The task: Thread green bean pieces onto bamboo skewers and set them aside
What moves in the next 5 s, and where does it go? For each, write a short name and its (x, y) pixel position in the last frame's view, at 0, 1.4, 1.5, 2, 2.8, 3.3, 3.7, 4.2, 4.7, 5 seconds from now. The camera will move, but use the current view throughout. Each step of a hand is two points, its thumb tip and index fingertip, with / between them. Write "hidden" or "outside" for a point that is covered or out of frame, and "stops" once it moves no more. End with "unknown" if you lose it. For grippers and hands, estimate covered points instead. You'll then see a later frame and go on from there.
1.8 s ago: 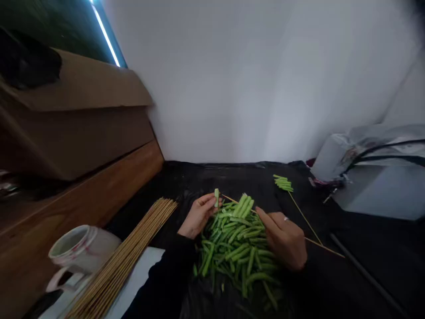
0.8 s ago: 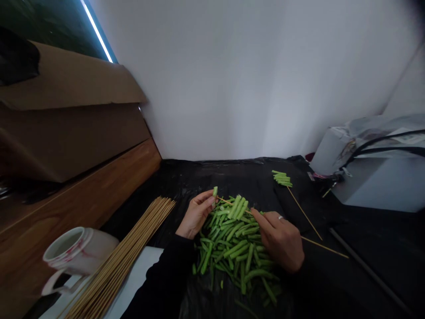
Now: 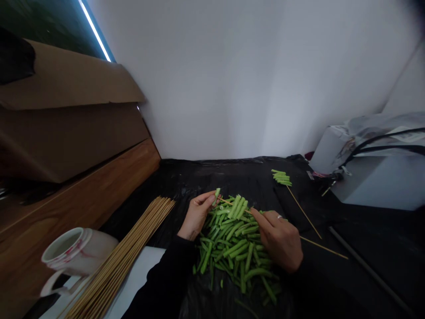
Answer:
green bean piece: (216, 195) (225, 201) (225, 201) (234, 198) (232, 200) (229, 204) stops
left hand: (217, 196)/(217, 193) (225, 203)/(225, 200) (227, 204)/(227, 202) (222, 200)/(222, 199) (218, 200)/(219, 195) (216, 196)/(218, 193) (216, 197)/(217, 193) (217, 200)/(216, 196) (219, 201)/(217, 198) (221, 202)/(219, 199)

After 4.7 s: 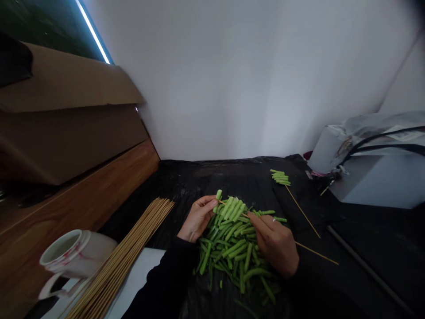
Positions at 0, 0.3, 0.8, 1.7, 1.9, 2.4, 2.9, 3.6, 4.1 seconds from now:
green bean piece: (227, 206) (227, 207) (227, 207) (233, 201) (234, 201) (232, 202) (229, 205) stops
green bean piece: (217, 199) (218, 200) (223, 203) (230, 198) (230, 198) (228, 199) (225, 203) stops
green bean piece: hidden hidden hidden hidden (219, 204) (211, 196) (215, 198) stops
left hand: (217, 202)/(216, 199) (219, 202)/(218, 199) (224, 206)/(223, 204) (221, 206)/(217, 209) (217, 209)/(218, 208) (210, 196)/(212, 194) (215, 198)/(216, 195) stops

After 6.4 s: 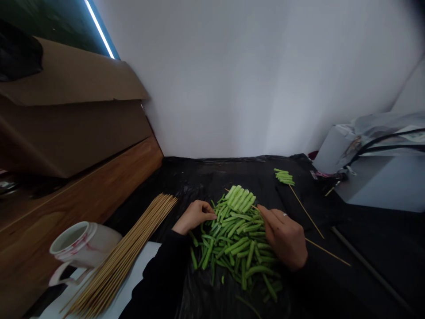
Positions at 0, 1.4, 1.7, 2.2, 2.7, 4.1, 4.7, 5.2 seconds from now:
bamboo skewer with green beans: (258, 208) (253, 213) (253, 213) (253, 214) (252, 215) (267, 185) (302, 187) (298, 193)
green bean piece: (238, 198) (232, 203) (233, 203) (232, 204) (232, 204) (242, 163) (287, 169) hidden
green bean piece: (235, 195) (229, 201) (229, 202) (229, 202) (229, 202) (239, 161) (286, 166) hidden
green bean piece: (230, 193) (225, 200) (225, 200) (225, 201) (226, 200) (236, 159) (284, 164) hidden
green bean piece: hidden (218, 194) (219, 194) (220, 196) (222, 195) (234, 157) (284, 162) hidden
left hand: (217, 217)/(213, 217) (218, 195)/(218, 193) (218, 196)/(218, 194) (220, 197)/(219, 196) (222, 199)/(222, 198) (215, 191)/(215, 185) (216, 193)/(219, 190) (216, 194)/(219, 191)
right hand: (268, 218)/(257, 206) (264, 223)/(252, 211) (264, 223)/(251, 211) (263, 224)/(251, 213) (261, 224)/(250, 213) (282, 202)/(276, 196) (312, 204)/(306, 193) (306, 205)/(301, 196)

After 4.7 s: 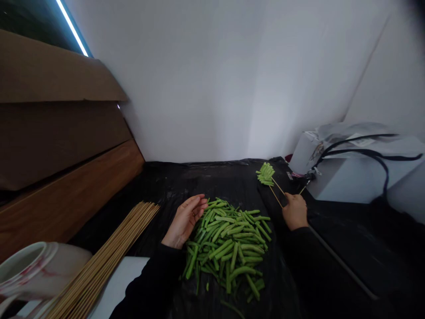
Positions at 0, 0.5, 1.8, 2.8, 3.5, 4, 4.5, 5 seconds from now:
bamboo skewer with green beans: (279, 188) (276, 194) (271, 195) stops
bamboo skewer: hidden hidden hidden (145, 214) (221, 213) (257, 193) (259, 193) (250, 192)
pair of bamboo skewers: hidden hidden hidden (146, 214) (221, 213) (255, 194) (252, 204) (249, 204)
left hand: (200, 199)/(203, 196) (200, 199)/(203, 197) (157, 209)/(153, 206) (179, 197)/(183, 192) (216, 216)/(224, 207) (207, 205)/(209, 191) (207, 204)/(210, 198) (208, 205)/(211, 202)
right hand: (289, 204)/(284, 194) (284, 205)/(280, 197) (261, 205)/(257, 202) (260, 203)/(257, 193) (242, 219)/(241, 214) (265, 204)/(264, 203) (269, 202)/(265, 204) (263, 202)/(258, 200)

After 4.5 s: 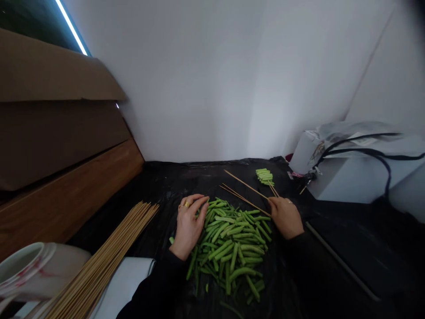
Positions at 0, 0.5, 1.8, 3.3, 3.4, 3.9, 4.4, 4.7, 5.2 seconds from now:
bamboo skewer: (259, 193) (250, 192) (251, 208) (247, 216) (250, 218) (253, 222) stops
green bean piece: hidden hidden hidden (199, 197) (203, 200) (206, 204) stops
left hand: (206, 205)/(209, 199) (207, 205)/(211, 202) (211, 222)/(207, 222) (199, 201)/(199, 196) (203, 203)/(203, 200) (209, 205)/(211, 205) (205, 202)/(206, 200) stops
right hand: (269, 202)/(265, 204) (263, 202)/(258, 200) (253, 212)/(247, 206) (248, 220)/(239, 212) (247, 220)/(238, 212) stops

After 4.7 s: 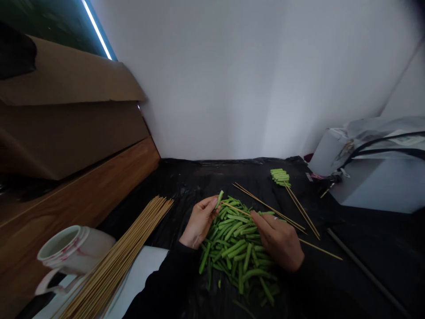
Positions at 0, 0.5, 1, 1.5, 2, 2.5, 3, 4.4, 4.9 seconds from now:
bamboo skewer: (270, 222) (269, 222) (269, 224) (265, 224) (265, 225) (262, 224) (262, 226) (266, 222) (265, 224)
green bean piece: (219, 199) (219, 199) (220, 200) (222, 202) (223, 202) (225, 203) (232, 209) (251, 214) (251, 215)
left hand: (220, 199)/(220, 198) (220, 200)/(221, 198) (221, 201)/(222, 199) (223, 203)/(223, 202) (223, 203)/(224, 203) (226, 205)/(225, 205) (232, 210)/(231, 212) (223, 205)/(222, 205) (238, 221)/(243, 216)

